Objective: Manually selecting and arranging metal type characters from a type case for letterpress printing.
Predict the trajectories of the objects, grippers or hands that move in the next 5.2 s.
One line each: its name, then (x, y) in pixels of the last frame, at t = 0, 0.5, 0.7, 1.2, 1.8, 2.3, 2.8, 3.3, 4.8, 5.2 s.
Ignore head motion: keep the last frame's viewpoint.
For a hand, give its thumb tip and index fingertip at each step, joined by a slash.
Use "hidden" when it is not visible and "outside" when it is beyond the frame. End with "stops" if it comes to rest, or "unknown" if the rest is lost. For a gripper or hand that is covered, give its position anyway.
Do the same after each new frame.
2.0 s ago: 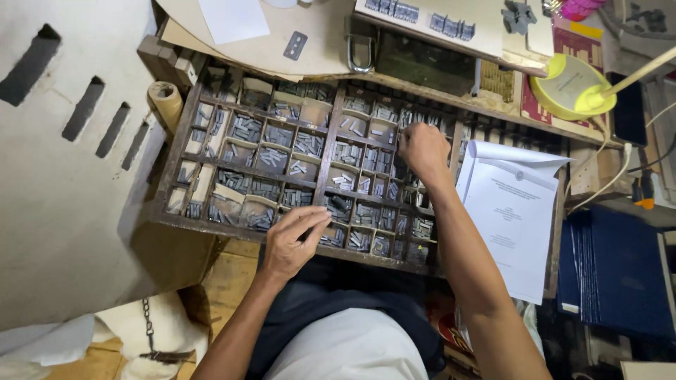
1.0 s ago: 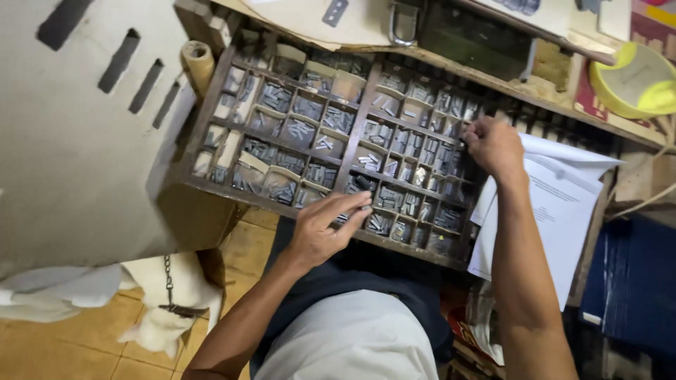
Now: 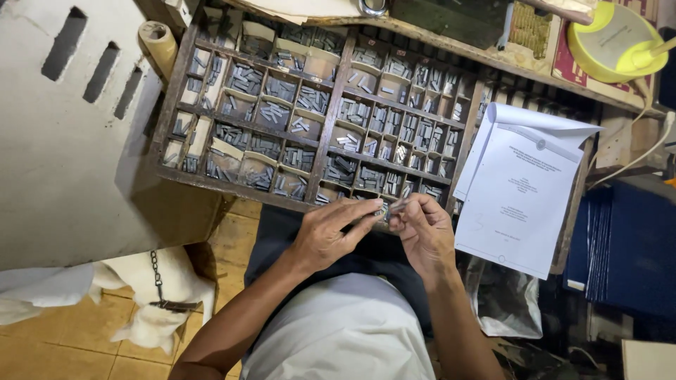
small bunch of metal type: (382, 211) (381, 210) (379, 211) (379, 213) (378, 198) (377, 186) (380, 192) (383, 194) (420, 190) (415, 197)
left hand: (377, 215)/(384, 205) (378, 213)/(384, 198) (378, 213)/(382, 198) (376, 214)/(383, 195) (362, 224)/(378, 202) (371, 191)/(376, 168) (376, 192)/(382, 171) (376, 194)/(386, 174) (411, 195)/(423, 179) (404, 200)/(419, 189)
right hand: (409, 205)/(404, 204) (389, 209)/(380, 215) (388, 212)/(378, 215) (390, 216)/(383, 212) (374, 216)/(372, 214) (386, 194)/(387, 174) (388, 202)/(390, 187) (387, 199)/(388, 187) (422, 194)/(425, 190) (416, 203)/(418, 201)

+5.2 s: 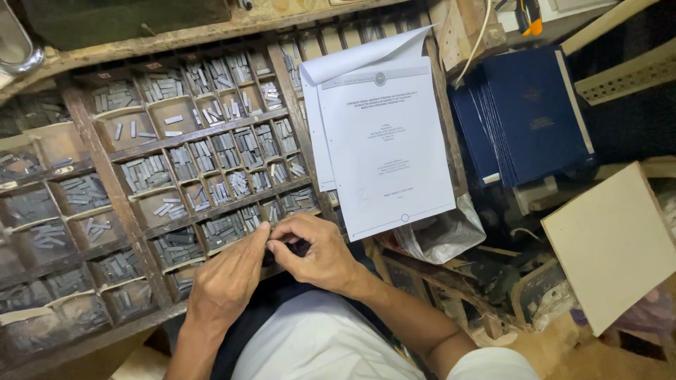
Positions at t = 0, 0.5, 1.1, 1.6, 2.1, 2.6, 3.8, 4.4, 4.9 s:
small bunch of metal type: (268, 236) (253, 246) outside outside outside outside outside stops
left hand: (260, 244)/(265, 228) (249, 254)/(242, 237) (219, 252)/(205, 233) (200, 240)/(184, 219) (81, 54)/outside (102, 42)/outside (105, 62)/outside (47, 302)/(36, 295) (165, 263)/(168, 258)
right hand: (272, 244)/(272, 240) (261, 249)/(262, 249) outside outside outside outside outside (253, 254)/(247, 247) outside

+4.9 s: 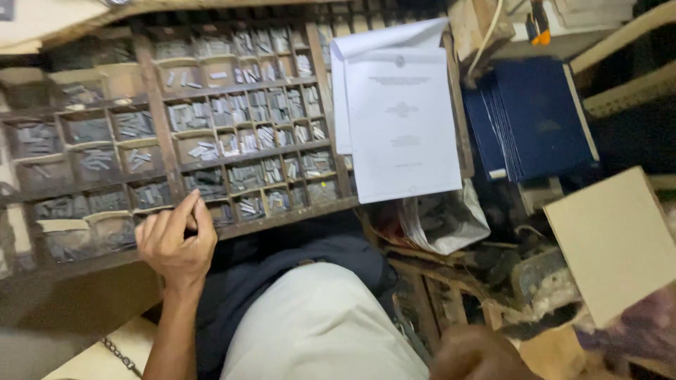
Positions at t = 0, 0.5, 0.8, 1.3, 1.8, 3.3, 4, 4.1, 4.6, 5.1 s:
stapled white printed pages: (401, 118) (403, 118) (398, 125) (400, 146) (417, 141) (418, 128) (457, 116) (449, 112) (417, 107) (397, 112)
left hand: (192, 199)/(196, 194) (207, 201)/(210, 196) (210, 202)/(212, 196) (336, 161)/(328, 119) (390, 132)/(379, 58) (386, 109)/(328, 16) (401, 141)/(395, 47) (390, 128)/(389, 70) (383, 103)/(366, 45) (370, 106)/(339, 52)
right hand: outside (439, 193)/(437, 175) (440, 207)/(437, 204) (519, 55)/(520, 44) outside (443, 156)/(448, 118) (500, 124)/(507, 122) (494, 122)/(502, 123) (475, 113)/(483, 105) (426, 129)/(434, 132)

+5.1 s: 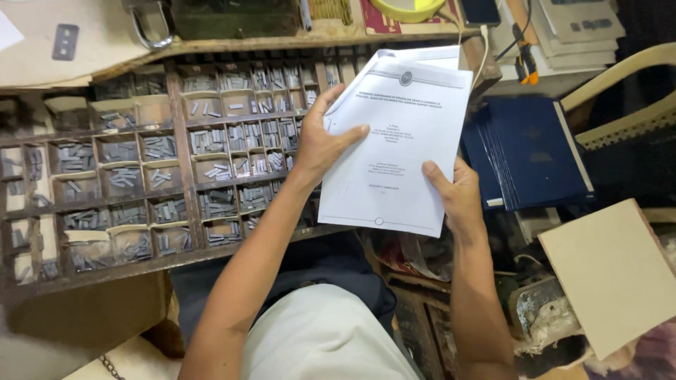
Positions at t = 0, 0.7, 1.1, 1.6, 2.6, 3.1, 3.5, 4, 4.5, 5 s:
few gathered metal type pieces: hidden hidden hidden hidden (141, 251) (111, 252) (100, 248) (85, 241) (69, 235) (92, 230)
left hand: (368, 135)/(342, 89) (309, 138)/(308, 117) (206, 272)/(200, 261) (186, 303)/(180, 292) (120, 267)/(98, 258) (120, 270)/(110, 249) (59, 230)/(49, 213) (50, 232)/(36, 217) (82, 236)/(63, 229) (97, 267)/(85, 248)
right hand: (420, 157)/(427, 160) (447, 149)/(457, 136) (293, 230)/(291, 228) (155, 238)/(154, 237) (168, 239)/(161, 232) (103, 257)/(100, 248) (40, 126)/(53, 119) (78, 171)/(72, 169) (95, 204)/(90, 199) (117, 198)/(114, 195)

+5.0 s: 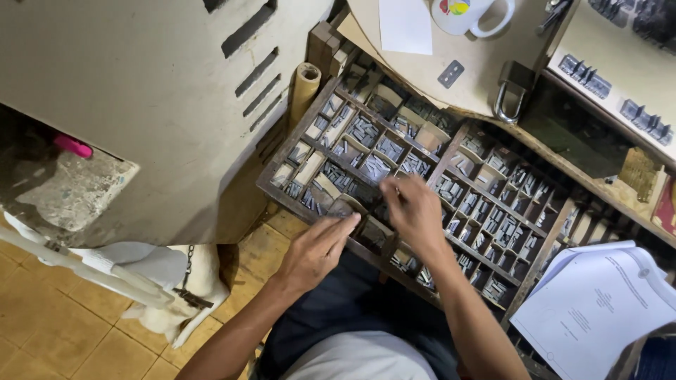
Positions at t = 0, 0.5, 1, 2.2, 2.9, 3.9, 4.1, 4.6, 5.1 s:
few gathered metal type pieces: (380, 211) (388, 216) (396, 221) hidden hidden (443, 271) (447, 278) (409, 241) (374, 206)
left hand: (347, 231)/(360, 217) (351, 226)/(361, 221) (396, 228)/(399, 211) (354, 195)/(362, 189) (361, 193)/(359, 191) (440, 272)/(448, 268) (442, 280)/(455, 275) (377, 224)/(388, 215) (371, 206)/(381, 202)
right hand: (382, 188)/(381, 184) (375, 164)/(382, 165) (403, 217)/(405, 208) (378, 131)/(382, 128) (386, 124)/(379, 110) (463, 280)/(461, 272) (460, 283)/(459, 276) (418, 195)/(419, 192) (403, 122)/(398, 117)

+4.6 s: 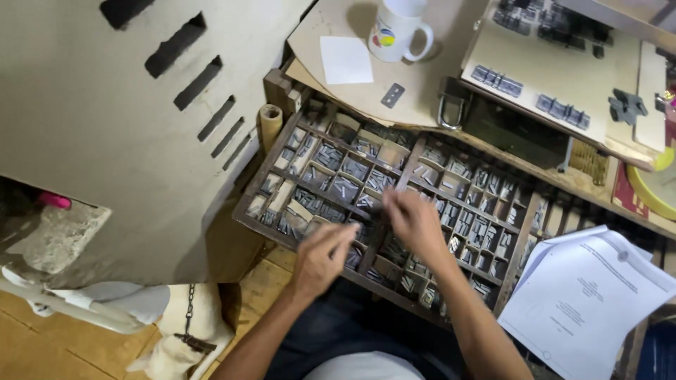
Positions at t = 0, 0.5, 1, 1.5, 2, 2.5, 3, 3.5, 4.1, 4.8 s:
few gathered metal type pieces: (374, 248) (339, 221) (349, 226) (359, 241) (323, 230) (330, 235) (380, 254) (386, 262) (383, 269) (385, 268)
left hand: (348, 239)/(355, 228) (336, 221)/(344, 216) (350, 232)/(353, 225) (345, 251)/(357, 234) (330, 234)/(326, 220) (330, 235)/(334, 233) (376, 256)/(378, 245) (382, 264)/(382, 246) (377, 269)/(383, 259) (384, 269)/(390, 266)
right hand: (382, 206)/(383, 204) (363, 143)/(359, 140) (380, 227)/(385, 202) (366, 245)/(363, 218) (338, 186)/(348, 191) (360, 203)/(356, 195) (393, 252)/(394, 242) (400, 265)/(399, 257) (390, 274)/(389, 267) (456, 254)/(452, 249)

